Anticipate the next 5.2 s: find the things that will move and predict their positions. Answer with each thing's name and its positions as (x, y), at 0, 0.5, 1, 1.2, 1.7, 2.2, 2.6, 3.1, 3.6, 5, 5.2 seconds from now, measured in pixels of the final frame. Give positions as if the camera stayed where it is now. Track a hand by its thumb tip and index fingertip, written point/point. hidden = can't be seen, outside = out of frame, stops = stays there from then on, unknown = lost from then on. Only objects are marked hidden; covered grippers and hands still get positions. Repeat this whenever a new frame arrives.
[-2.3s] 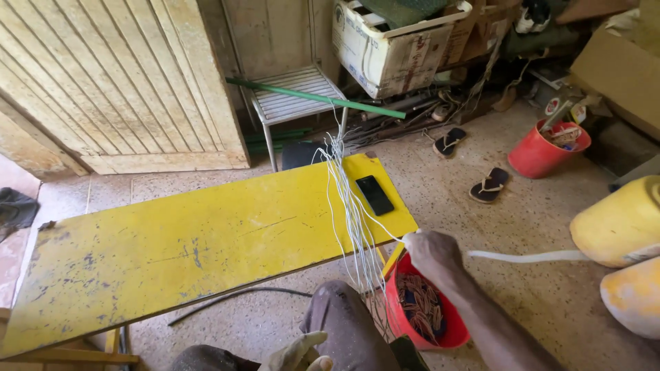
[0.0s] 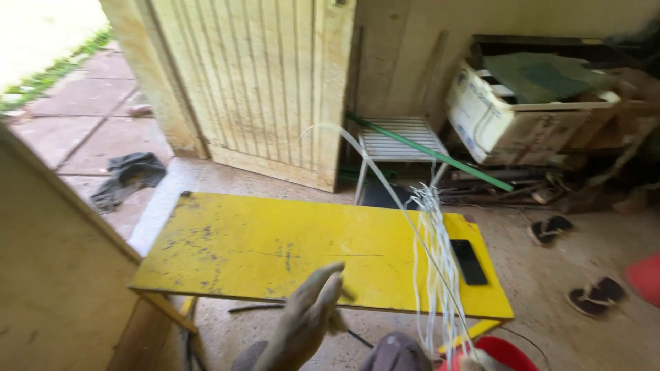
white wire: (418, 235) (361, 290) (367, 309) (386, 329) (378, 325) (310, 337) (320, 345) (361, 359) (363, 355) (334, 345) (306, 338)
left hand: (338, 282)/(347, 267) (382, 296)/(393, 307) unknown
right hand: (464, 338)/(458, 337) (482, 355)/(470, 335) (416, 335)/(402, 317) (453, 353)/(438, 339) (450, 365)/(431, 342) outside outside outside/(415, 368) outside/(422, 353) (393, 364)/(390, 357) (392, 367)/outside

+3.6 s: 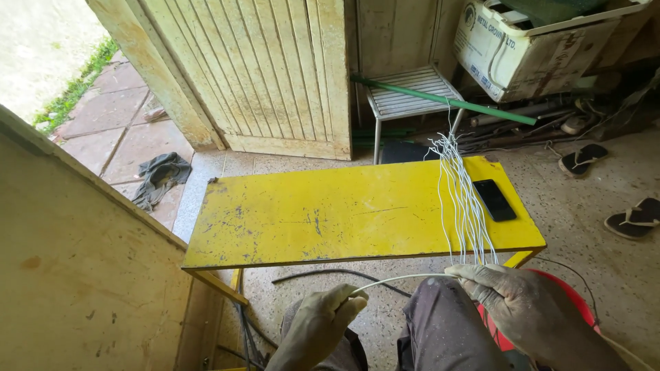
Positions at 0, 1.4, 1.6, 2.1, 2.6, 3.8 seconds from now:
white wire: (397, 278) (370, 273) (344, 269) (331, 272) (345, 287) (341, 280)
left hand: (361, 297)/(352, 315) (337, 290)/(338, 292) (323, 277)/(335, 281) (299, 261)/(314, 249) (343, 294)/(336, 252) (310, 264)/(332, 244)
right hand: (467, 287)/(452, 270) (425, 278)/(422, 277) (424, 280)/(427, 290) (394, 303)/(407, 329) (416, 303)/(429, 336) (382, 326)/(395, 358)

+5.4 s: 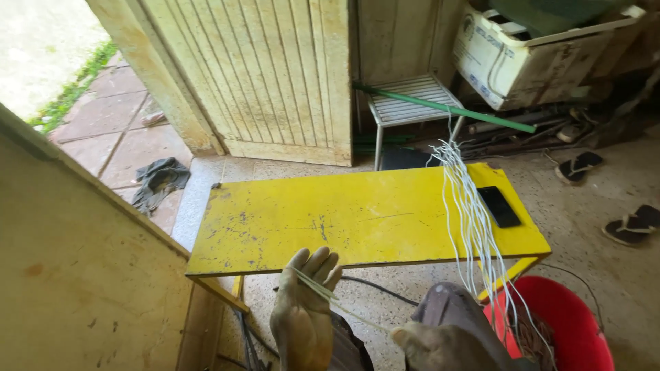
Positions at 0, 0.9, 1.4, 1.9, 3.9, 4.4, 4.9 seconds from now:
white wire: (322, 292) (331, 288) (339, 290) (371, 315) (355, 310) (376, 330) (381, 315)
left hand: (285, 273)/(301, 250) (317, 272)/(336, 274) (305, 268)/(318, 263) (363, 327)/(361, 324) (329, 283)/(351, 277) (374, 341)/(371, 345) (364, 302)/(382, 298)

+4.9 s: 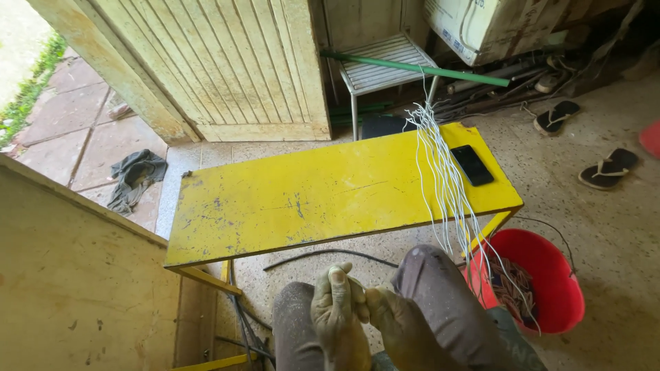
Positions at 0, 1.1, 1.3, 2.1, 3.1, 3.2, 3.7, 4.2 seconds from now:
white wire: (356, 288) (343, 306) (345, 296) (389, 305) (398, 280) (392, 283) (422, 271) (477, 254)
left hand: (337, 277)/(354, 271) (309, 277)/(343, 292) (319, 272)/(351, 279) (382, 280)/(391, 320) (386, 284)/(400, 284) (376, 285)/(391, 281) (414, 285)/(417, 265) (462, 280)/(453, 253)
right hand: (370, 291)/(376, 320) (363, 321)/(358, 337) (368, 306)/(380, 327) (397, 304)/(410, 290) (404, 292)/(409, 292) (405, 305)/(408, 289) (430, 278)/(418, 273) (493, 253)/(469, 278)

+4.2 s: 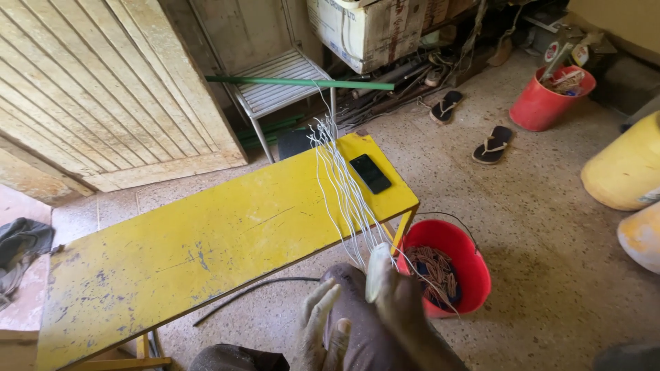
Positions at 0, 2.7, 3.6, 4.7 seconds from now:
off-white wire: hidden (269, 300) (280, 287) (235, 334)
left hand: (345, 319)/(339, 287) (198, 286)/(226, 274) (167, 338)/(170, 319) (128, 336)/(154, 313)

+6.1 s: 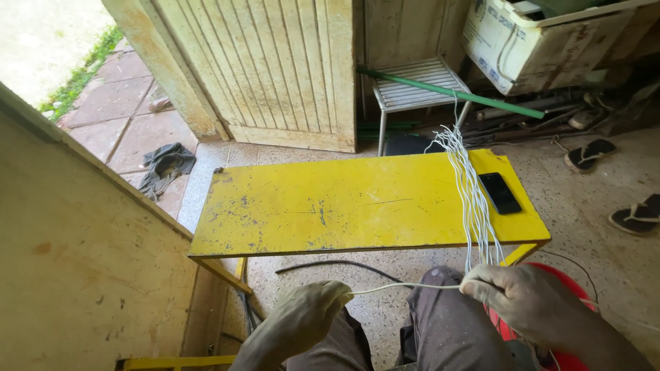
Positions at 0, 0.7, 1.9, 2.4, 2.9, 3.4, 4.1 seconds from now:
off-white wire: (402, 285) (383, 277) (382, 268) (381, 282) (396, 281) (367, 259) (370, 300)
left hand: (344, 297)/(347, 303) (316, 229)/(334, 224) (349, 248)/(370, 248) (377, 286)/(366, 248) (366, 294)/(367, 294) (334, 244)/(349, 239) (380, 303)/(379, 281)
right hand: (464, 286)/(468, 299) (412, 309)/(416, 327) (407, 312)/(417, 319) (418, 314)/(417, 311) (452, 282)/(450, 286) (416, 286)/(416, 298) (422, 301)/(423, 309)

